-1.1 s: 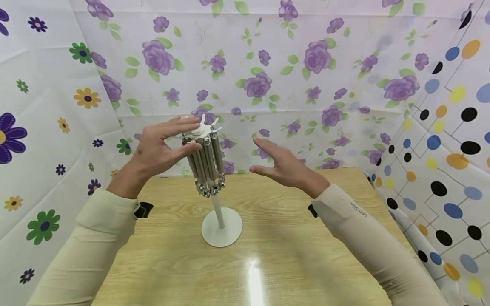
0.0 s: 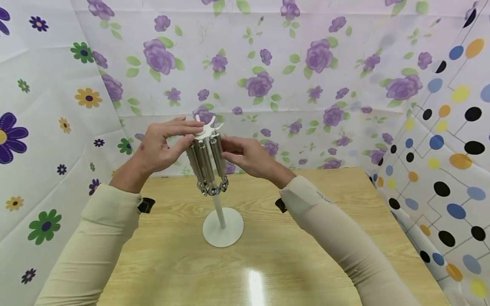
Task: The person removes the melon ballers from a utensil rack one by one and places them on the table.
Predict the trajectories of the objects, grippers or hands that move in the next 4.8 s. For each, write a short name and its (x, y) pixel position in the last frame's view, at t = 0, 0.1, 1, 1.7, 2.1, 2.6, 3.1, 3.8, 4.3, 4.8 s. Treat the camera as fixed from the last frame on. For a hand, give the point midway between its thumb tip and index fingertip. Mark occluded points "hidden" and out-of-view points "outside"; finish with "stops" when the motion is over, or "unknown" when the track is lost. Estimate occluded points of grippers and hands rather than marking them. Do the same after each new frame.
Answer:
steel melon baller: (220, 158) (220, 158) (237, 160) (250, 176) (253, 185) (252, 195) (254, 202) (255, 217) (256, 221) (256, 221)
right hand: (216, 147) (215, 148) (234, 155) (246, 170) (248, 179) (247, 187) (249, 193) (252, 206) (253, 211) (252, 213)

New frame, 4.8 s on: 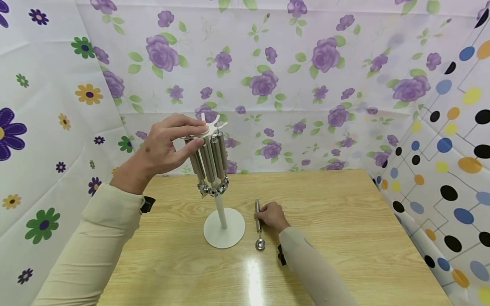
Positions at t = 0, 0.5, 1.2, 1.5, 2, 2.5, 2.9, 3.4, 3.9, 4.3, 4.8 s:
steel melon baller: hidden hidden hidden hidden (222, 156) (222, 157) (224, 154) (230, 153) (238, 162) (248, 170) (261, 184)
right hand: (254, 214) (262, 210) (255, 178) (243, 164) (221, 153) (218, 153) (220, 153) (227, 150) (234, 161) (244, 168) (256, 180)

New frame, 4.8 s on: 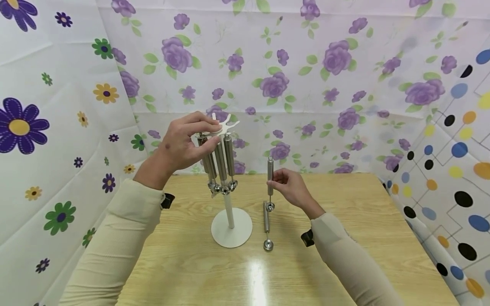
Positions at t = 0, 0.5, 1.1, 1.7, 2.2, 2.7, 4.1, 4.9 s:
steel melon baller: (270, 184) (277, 195) (280, 208) (281, 219) stops
right hand: (265, 180) (273, 191) (275, 202) (276, 210) (277, 215) (276, 216) (255, 163) (230, 162)

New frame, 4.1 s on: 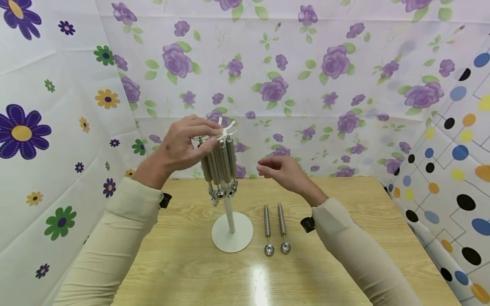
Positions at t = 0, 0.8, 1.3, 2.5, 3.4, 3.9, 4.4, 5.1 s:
steel melon baller: (233, 162) (232, 162) (235, 158) (271, 176) (282, 182) (289, 183) (293, 185) (296, 189)
right hand: (255, 166) (230, 165) (234, 167) (267, 181) (278, 188) (285, 189) (288, 191) (292, 194)

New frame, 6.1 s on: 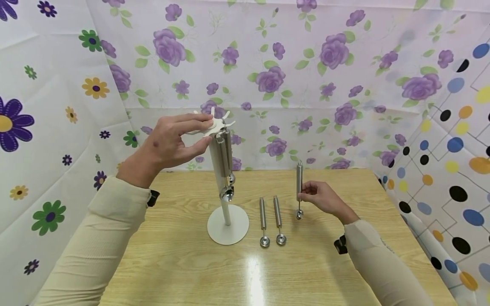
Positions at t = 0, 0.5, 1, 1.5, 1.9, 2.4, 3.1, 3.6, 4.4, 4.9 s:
steel melon baller: (299, 190) (299, 198) (298, 209) (297, 216) (296, 219) stops
right hand: (295, 193) (295, 200) (294, 209) (293, 215) (292, 218) (291, 219) (291, 210) (273, 179) (257, 160) (242, 156)

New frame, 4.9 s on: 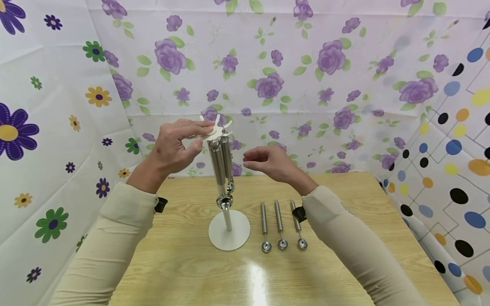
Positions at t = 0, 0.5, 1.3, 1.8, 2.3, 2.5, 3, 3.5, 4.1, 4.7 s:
steel melon baller: hidden (228, 158) (234, 152) (243, 152) (261, 163) (267, 165) (284, 176) (293, 182) (300, 193) (309, 206)
right hand: (242, 161) (227, 160) (230, 159) (240, 160) (257, 170) (263, 173) (279, 180) (287, 187) (295, 196) (303, 207)

